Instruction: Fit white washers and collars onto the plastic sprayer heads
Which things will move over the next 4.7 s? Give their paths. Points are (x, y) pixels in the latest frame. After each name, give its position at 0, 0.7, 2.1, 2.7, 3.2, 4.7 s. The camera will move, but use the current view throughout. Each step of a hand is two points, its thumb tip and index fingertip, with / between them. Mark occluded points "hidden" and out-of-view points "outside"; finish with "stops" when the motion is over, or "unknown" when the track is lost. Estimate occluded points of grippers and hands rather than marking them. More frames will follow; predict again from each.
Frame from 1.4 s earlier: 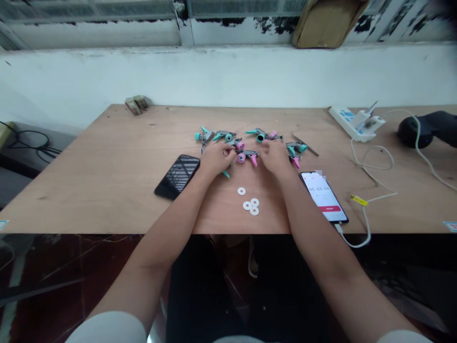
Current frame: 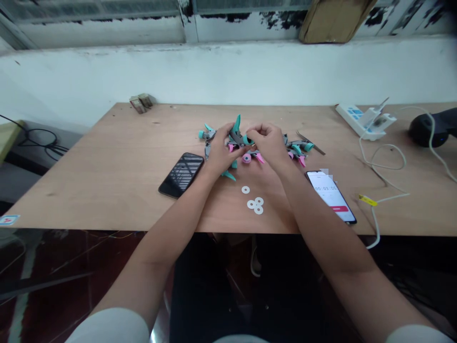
teal and grey sprayer head: (239, 135) (230, 138) (233, 143) (232, 143) (233, 142) (237, 145)
white washer: (246, 190) (244, 190) (234, 149) (233, 149) (233, 148) (232, 152)
left hand: (248, 148)/(236, 125) (243, 144)/(233, 126) (238, 149)/(238, 129) (233, 150)/(237, 131) (233, 148)/(237, 131) (250, 148)/(249, 145)
right hand: (246, 131)/(247, 135) (246, 194)/(248, 189) (234, 148)/(236, 147) (238, 152)/(238, 151) (239, 151)/(235, 151) (247, 136)/(242, 140)

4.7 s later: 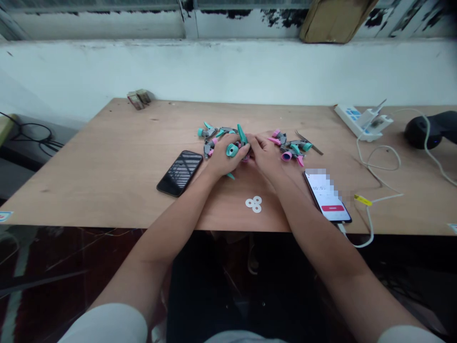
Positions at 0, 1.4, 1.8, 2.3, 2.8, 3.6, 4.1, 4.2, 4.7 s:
teal and grey sprayer head: (236, 144) (245, 179) stops
pink and grey sprayer head: (291, 154) (281, 153) (279, 136) (248, 145) (239, 141) (240, 143) stops
white washer: (231, 151) (245, 188) (245, 188) (245, 188) (245, 188) hidden hidden hidden hidden
white washer: (249, 203) (249, 203) (249, 203) (249, 203) (249, 203) (239, 132) (238, 135) (240, 135) (243, 135)
left hand: (249, 147)/(249, 143) (228, 133)/(234, 144) (251, 147)/(244, 136) (255, 158)/(254, 130) (249, 153)/(245, 127) (244, 153)/(244, 126) (244, 153)/(242, 122) (244, 154)/(243, 123) (244, 154)/(247, 126)
right hand: (247, 135)/(241, 139) (276, 156)/(271, 151) (276, 134)/(272, 127) (251, 133)/(251, 131) (253, 196)/(254, 194) (235, 130)/(242, 132) (236, 132)/(238, 132) (235, 131)/(241, 128) (240, 132)/(239, 138)

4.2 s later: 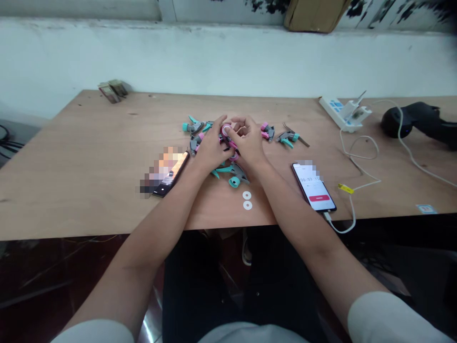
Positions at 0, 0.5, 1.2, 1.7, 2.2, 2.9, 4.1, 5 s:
pink and grey sprayer head: (267, 131) (267, 131) (267, 131) (267, 131) (267, 131) (267, 131) (267, 131) (259, 125)
left hand: (232, 150)/(230, 117) (233, 150)/(233, 120) (228, 132)/(229, 123) (228, 135)/(228, 126) (229, 134)/(230, 128) (225, 134)/(229, 127) (223, 132)/(226, 125) (226, 140)/(227, 131)
right hand: (221, 126)/(227, 123) (226, 127)/(226, 133) (229, 129)/(229, 128) (229, 133)/(228, 130) (229, 133)/(229, 131) (227, 135)/(228, 133) (235, 131)/(235, 127) (259, 123)/(257, 124)

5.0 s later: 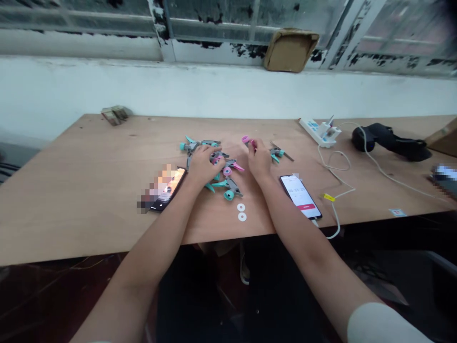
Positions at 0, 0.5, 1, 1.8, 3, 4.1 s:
pink and grey sprayer head: (249, 144) (222, 152) (217, 152) (214, 155) (220, 156) (221, 156)
white washer: (241, 207) (241, 207) (240, 208) (215, 152) (219, 155) (220, 153)
right hand: (250, 143)/(248, 143) (238, 160)/(243, 149) (239, 208)/(242, 209) (217, 153)/(214, 149) (221, 152)/(222, 151) (224, 155)/(222, 156)

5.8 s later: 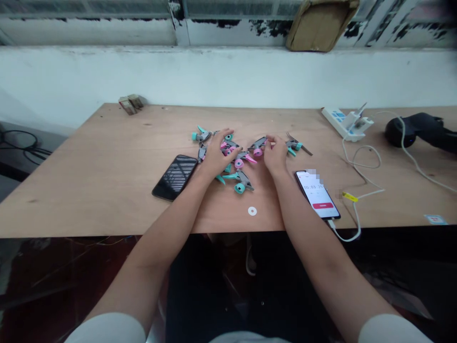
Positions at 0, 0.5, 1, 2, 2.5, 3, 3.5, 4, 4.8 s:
teal and grey sprayer head: (293, 146) (293, 149) (276, 145) (229, 142) (225, 147) (224, 147) (224, 148) (232, 142) (235, 141)
white washer: (252, 211) (252, 211) (252, 211) (252, 211) (254, 215) (238, 156) (235, 146) (233, 138) (236, 142)
left hand: (238, 149)/(233, 132) (237, 147)/(235, 137) (236, 146)/(236, 140) (228, 137)/(229, 140) (217, 142)/(232, 143) unknown
right hand: (268, 138)/(265, 136) (276, 149)/(279, 137) (276, 147)/(270, 142) (245, 142)/(245, 148) (254, 219)/(253, 216) (234, 158)/(240, 159) (225, 140)/(227, 140) (235, 136)/(232, 137) (236, 144)/(234, 141)

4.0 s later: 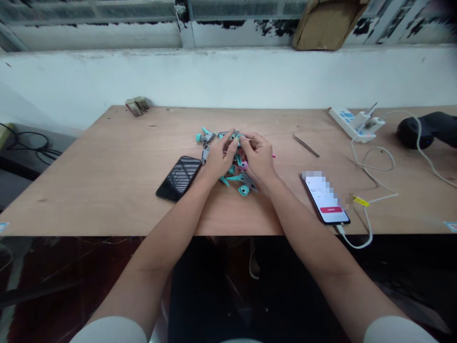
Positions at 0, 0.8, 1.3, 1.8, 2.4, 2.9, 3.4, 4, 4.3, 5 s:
right hand: (239, 137)/(236, 138) (240, 145)/(238, 142) (243, 145)/(239, 141) (243, 143)/(239, 137) (241, 146)/(234, 137) (238, 150)/(234, 137) (239, 146)/(236, 138) (245, 141)/(242, 137) (246, 141)/(239, 139) (239, 152)/(233, 135)

